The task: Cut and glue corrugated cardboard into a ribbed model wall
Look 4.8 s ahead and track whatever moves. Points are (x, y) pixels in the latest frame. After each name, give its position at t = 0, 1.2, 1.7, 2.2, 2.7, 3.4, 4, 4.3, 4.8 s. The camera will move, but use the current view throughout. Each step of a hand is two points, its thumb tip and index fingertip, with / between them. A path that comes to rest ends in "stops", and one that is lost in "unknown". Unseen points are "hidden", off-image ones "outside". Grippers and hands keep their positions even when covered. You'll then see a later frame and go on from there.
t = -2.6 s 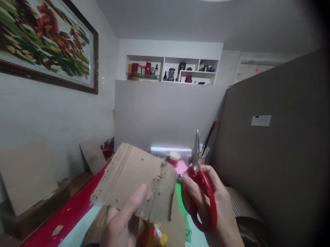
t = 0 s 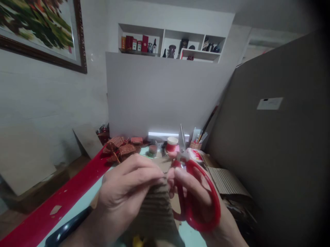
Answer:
corrugated cardboard piece: (156, 196) (163, 164) (163, 166) (168, 168) (158, 166) (153, 164) (156, 172) (158, 177) (162, 175)
red-handled scissors: (188, 172) (191, 172) (187, 177) (208, 169) (195, 166) (177, 169) (187, 174) (194, 170) (208, 165)
left hand: (157, 177)/(169, 180) (159, 179)/(170, 179) (154, 185)/(170, 191) (146, 182)/(166, 190) (155, 162)/(161, 154) (166, 178)/(168, 161) (164, 190)/(166, 171) (161, 187)/(163, 179) (162, 179)/(165, 164)
right hand: (175, 168)/(170, 162) (171, 165)/(181, 155) (167, 173)/(176, 156) (190, 165)/(196, 158) (175, 167)/(183, 150) (166, 181)/(174, 159) (162, 189)/(177, 164) (171, 181)/(181, 160) (199, 155)/(197, 152)

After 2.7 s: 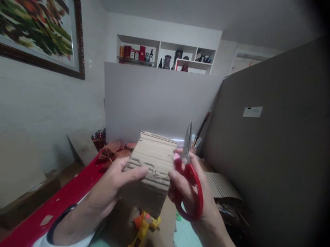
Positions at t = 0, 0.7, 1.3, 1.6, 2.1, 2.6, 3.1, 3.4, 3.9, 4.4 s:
corrugated cardboard piece: (153, 170) (148, 169) (150, 177) (152, 181) (156, 179) (142, 165) (135, 157) (135, 160) (142, 177) (149, 174)
red-handled scissors: (186, 169) (170, 173) (178, 177) (185, 173) (198, 169) (180, 179) (182, 172) (178, 174) (175, 176) (176, 169)
left hand: (150, 166)/(156, 159) (159, 182)/(162, 165) (158, 193)/(160, 175) (155, 191)/(157, 183) (156, 182)/(159, 169) (142, 162)/(145, 153) (139, 164)/(143, 151) (138, 165)/(143, 152) (146, 174)/(153, 165) (154, 174)/(157, 167)
right hand: (168, 171)/(176, 155) (160, 185)/(167, 164) (156, 192)/(170, 168) (164, 184)/(174, 164) (190, 160)/(189, 157) (182, 179)/(173, 169) (190, 175)/(177, 163) (184, 175)/(170, 165) (181, 181)/(171, 178) (167, 180)/(169, 163)

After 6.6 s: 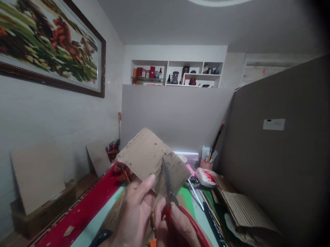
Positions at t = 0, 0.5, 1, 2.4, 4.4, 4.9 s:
corrugated cardboard piece: (152, 161) (151, 165) (166, 184) (176, 202) (156, 191) (152, 158)
red-handled scissors: hidden (176, 205) (225, 192) (240, 178) (188, 186) (188, 175)
left hand: (157, 174)/(157, 171) (168, 185)/(161, 207) (177, 201)/(176, 217) (165, 184)/(171, 181) unknown

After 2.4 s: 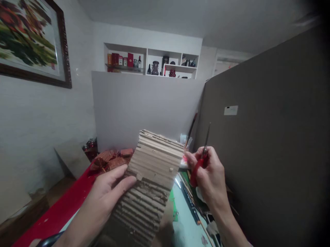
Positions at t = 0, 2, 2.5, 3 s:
corrugated cardboard piece: (150, 187) (134, 181) (128, 150) (103, 156)
red-handled scissors: (203, 156) (164, 170) (162, 161) (151, 176)
right hand: (186, 153)/(195, 157) (149, 158)/(156, 160) (147, 147)/(159, 147) (126, 166)/(143, 159)

